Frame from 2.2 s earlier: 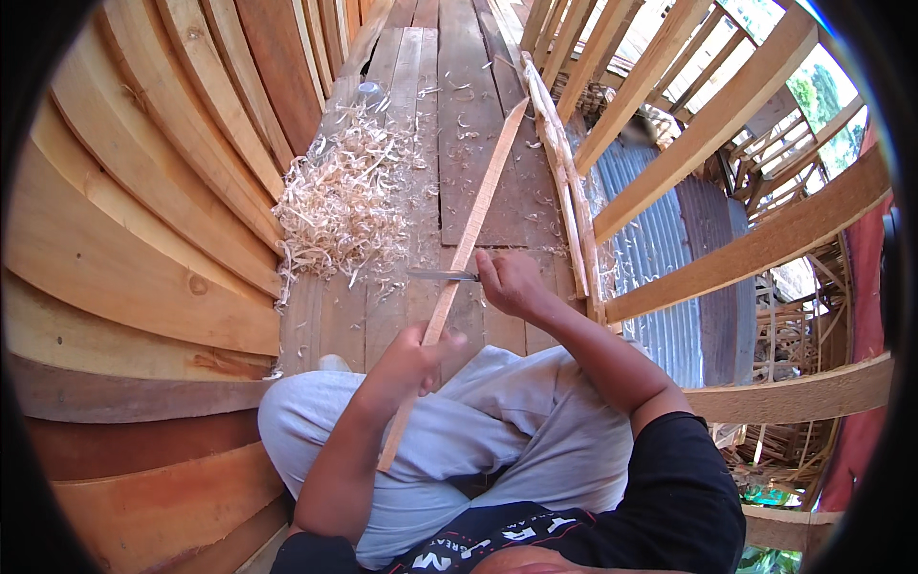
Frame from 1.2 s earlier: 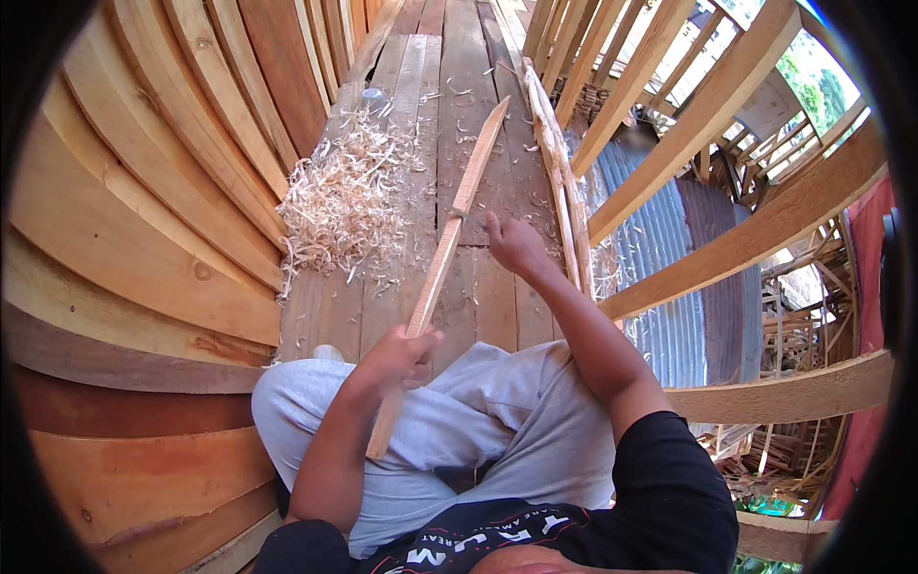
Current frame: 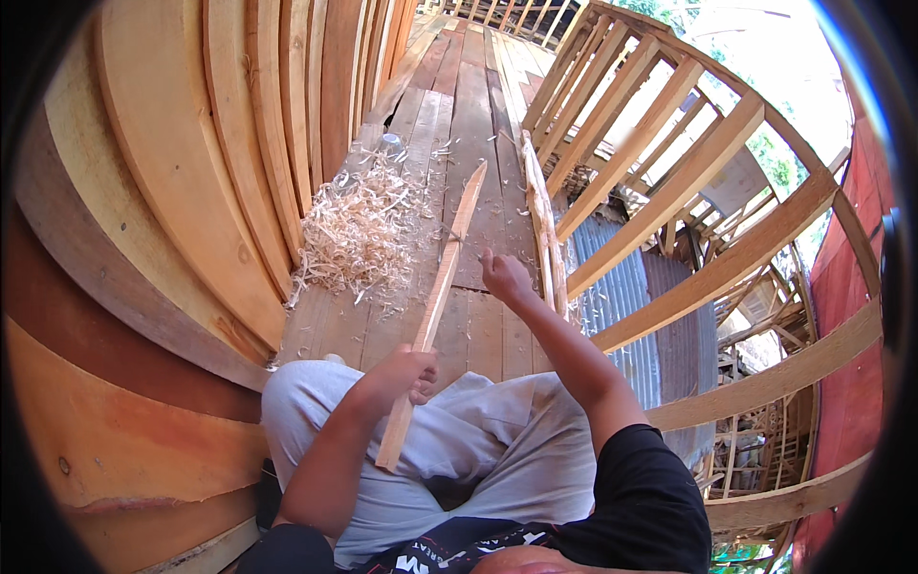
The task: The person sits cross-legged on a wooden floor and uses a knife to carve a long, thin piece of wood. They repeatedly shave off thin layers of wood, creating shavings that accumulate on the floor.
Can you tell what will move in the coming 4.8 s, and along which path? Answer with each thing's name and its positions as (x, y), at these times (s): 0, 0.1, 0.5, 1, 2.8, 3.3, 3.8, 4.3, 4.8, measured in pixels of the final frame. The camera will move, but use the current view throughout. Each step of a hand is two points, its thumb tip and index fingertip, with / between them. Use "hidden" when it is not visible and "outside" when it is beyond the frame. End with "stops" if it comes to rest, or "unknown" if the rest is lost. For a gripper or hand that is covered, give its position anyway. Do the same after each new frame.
long pointed wooden stick: (433, 313) (436, 320) (441, 318) (457, 330) (453, 320) (455, 315) (458, 315) (456, 318) (450, 317)
knife with dark handle: (472, 250) (478, 253) (470, 254) (546, 214) (514, 244) (511, 243) (496, 250) (478, 259) (532, 232)
left hand: (440, 357)/(428, 364) (444, 365)/(433, 368) (451, 365)/(445, 365) (463, 371)/(456, 384) (444, 384)/(437, 376) (430, 335)/(443, 359) (431, 336)/(444, 363) (435, 341)/(444, 368) (427, 337)/(444, 365)
right hand: (486, 251)/(494, 273) (492, 255)/(501, 276) (483, 243)/(493, 259) (546, 216)/(559, 232) (516, 243)/(530, 271) (516, 257)/(513, 264) (507, 256)/(505, 284) (482, 264)/(497, 292) (533, 233)/(534, 265)

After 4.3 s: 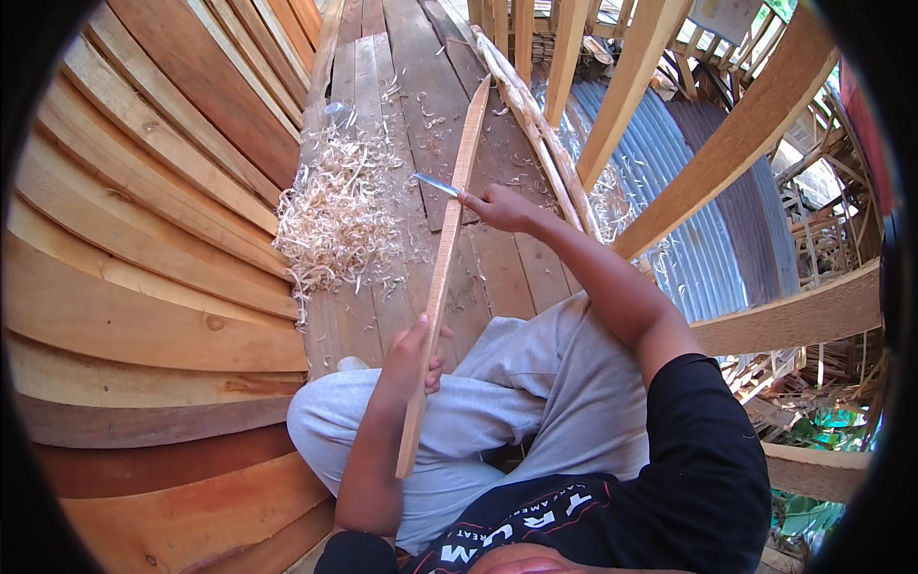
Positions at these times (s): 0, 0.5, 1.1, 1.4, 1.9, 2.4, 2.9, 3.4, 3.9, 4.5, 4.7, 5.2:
long pointed wooden stick: (440, 277) (433, 279) (419, 273) (429, 283) (436, 286) (432, 285) (433, 282) (428, 283) (430, 282) (422, 289) (423, 293) (443, 282)
knife with dark handle: (453, 192) (502, 134) (472, 181) (443, 226) (458, 247) (454, 235) (453, 218) (457, 216) (459, 221) (464, 186) (478, 190) (489, 195)
left hand: (424, 314)/(449, 336) (414, 312)/(447, 332) (398, 282)/(415, 315) (413, 288)/(433, 322) (460, 323)/(448, 331) (458, 331)/(445, 336) (462, 335)/(450, 339) (456, 332)/(446, 335) (450, 353)/(449, 347) (445, 355)/(437, 348) (443, 365)/(435, 356) (440, 318)/(456, 310)
right hand: (458, 196)/(492, 218) (505, 135)/(522, 170) (477, 194)/(478, 199) (469, 216)/(482, 235) (474, 225)/(489, 239) (473, 215)/(492, 230) (471, 200)/(489, 216) (468, 194)/(487, 215) (472, 207)/(494, 219) (484, 179)/(505, 198) (494, 184)/(516, 199) (508, 189)/(522, 202)

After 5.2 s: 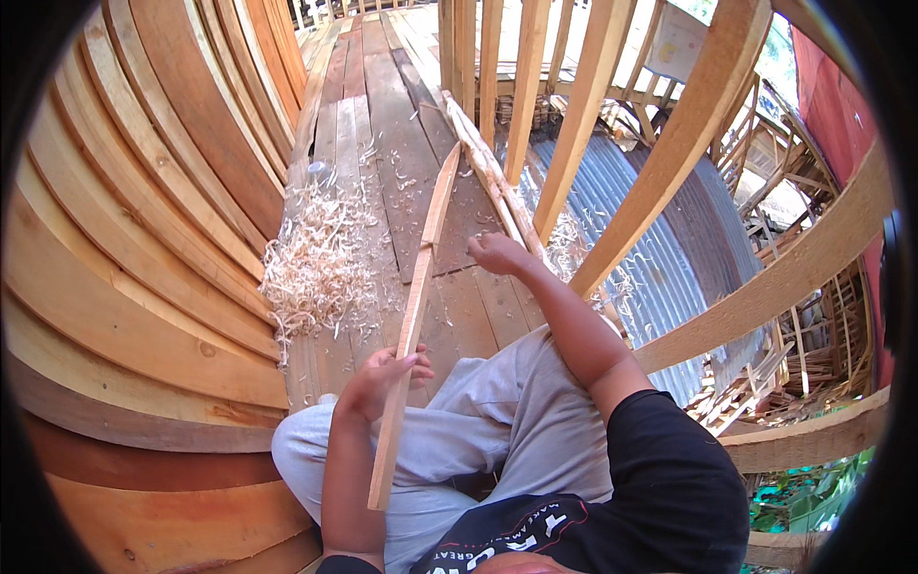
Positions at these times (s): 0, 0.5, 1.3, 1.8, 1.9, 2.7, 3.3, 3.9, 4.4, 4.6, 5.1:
long pointed wooden stick: (412, 321) (410, 310) (407, 344) (403, 348) (394, 353) (406, 346) (391, 348) (391, 348) (395, 344) (398, 349) (389, 356)
knife with dark handle: (453, 248) (451, 245) (411, 277) (409, 285) (389, 314) (416, 262) (400, 281) (396, 290) (399, 280) (400, 291) (393, 290)
left hand: (410, 351)/(424, 347) (390, 327)/(414, 331) (405, 332)/(420, 351) (421, 364)/(415, 357) (412, 366)/(406, 358) (423, 365)/(417, 356) (411, 365)/(406, 356) (411, 378)/(403, 367) (413, 384)/(407, 369) (415, 391)/(409, 377) (406, 381)/(401, 372)
right hand: (469, 242)/(483, 254) (458, 238)/(475, 258) (427, 272)/(447, 291) (429, 266)/(445, 283) (411, 295)/(433, 308) (436, 241)/(451, 250) (420, 263)/(442, 280) (418, 268)/(441, 284) (422, 259)/(442, 272) (424, 255)/(444, 271) (418, 270)/(441, 286)

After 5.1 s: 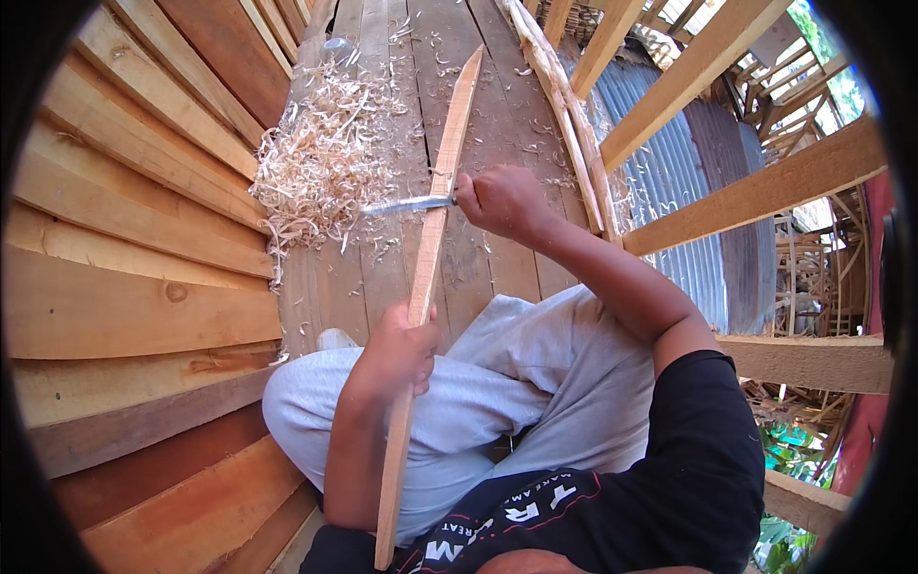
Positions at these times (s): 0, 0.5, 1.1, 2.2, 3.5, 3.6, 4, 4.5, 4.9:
long pointed wooden stick: (420, 298) (428, 297) (428, 291) (415, 292) (443, 260) (441, 260) (450, 251) (441, 254) (438, 272)
knife with dark handle: (427, 202) (441, 212) (450, 186) (480, 131) (479, 178) (475, 175) (479, 175) (478, 173) (469, 204)
left hand: (442, 336)/(434, 321) (446, 344)/(440, 326) (441, 333)/(435, 319) (436, 333)/(430, 313) (439, 236)/(471, 265) (442, 231)/(466, 259) (464, 227)/(486, 236) (450, 201)/(473, 226) (461, 252)/(462, 274)
right hand: (465, 182)/(489, 205) (473, 173)/(494, 194) (471, 157)/(490, 181) (502, 130)/(510, 147) (503, 191)/(505, 191) (499, 192)/(500, 192) (506, 189)/(504, 192) (500, 179)/(501, 191) (493, 173)/(509, 196)

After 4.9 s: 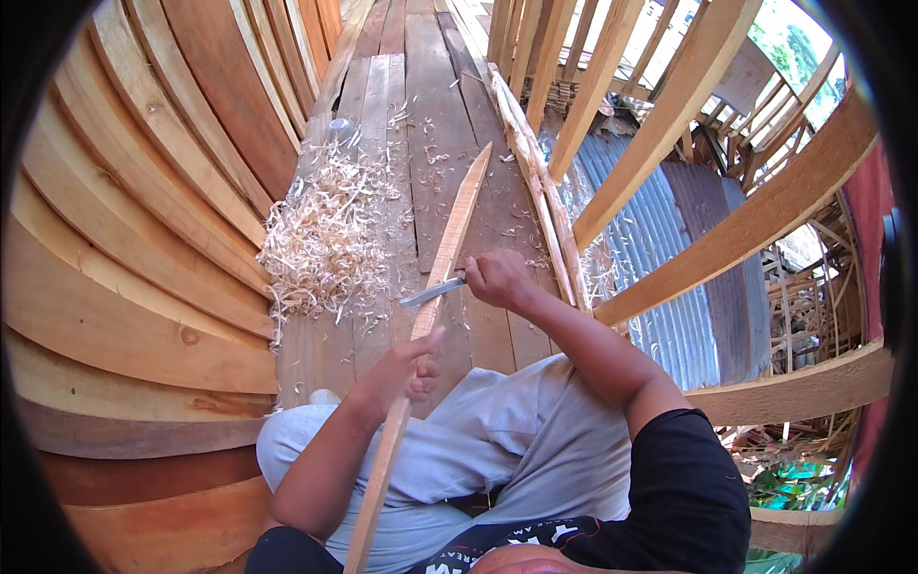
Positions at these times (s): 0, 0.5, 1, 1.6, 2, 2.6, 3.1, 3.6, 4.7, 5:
knife with dark handle: (446, 286) (445, 268) (430, 285) (415, 293) (425, 262) (484, 221) (447, 247) (435, 258) (493, 228) (466, 273)
left hand: (434, 328)/(435, 347) (442, 367)/(430, 367) (425, 358)/(417, 354) (426, 354)/(420, 345) (423, 350)/(413, 352) (449, 374)/(445, 369) (438, 359)/(431, 360) (434, 364)/(425, 362) (434, 355)/(425, 356) (443, 348)/(433, 352)
right hand: (467, 258)/(482, 278) (463, 251)/(481, 271) (450, 261)/(472, 282) (441, 272)/(463, 292) (453, 248)/(469, 268) (477, 215)/(492, 235) (470, 236)/(475, 267) (445, 262)/(475, 291) (498, 240)/(496, 254) (466, 288)/(469, 283)

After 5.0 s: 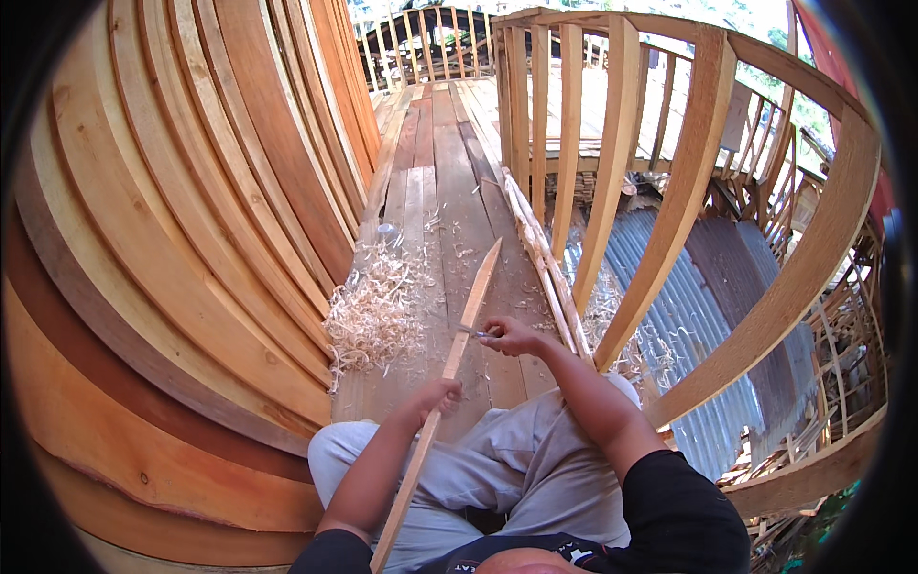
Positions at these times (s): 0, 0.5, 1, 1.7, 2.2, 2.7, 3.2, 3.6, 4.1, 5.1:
knife with dark handle: (480, 333) (473, 321) (476, 323) (468, 341) (463, 338) (507, 301) (473, 318) (468, 309) (468, 328) (460, 331)
right hand: (481, 343)/(485, 341) (481, 322)/(487, 342) (484, 319)/(492, 342) (482, 320)/(495, 336) (480, 320)/(496, 336) (513, 296)/(523, 313) (491, 303)/(503, 318) (471, 307)/(476, 341) (461, 340)/(472, 362) (475, 312)/(488, 329)

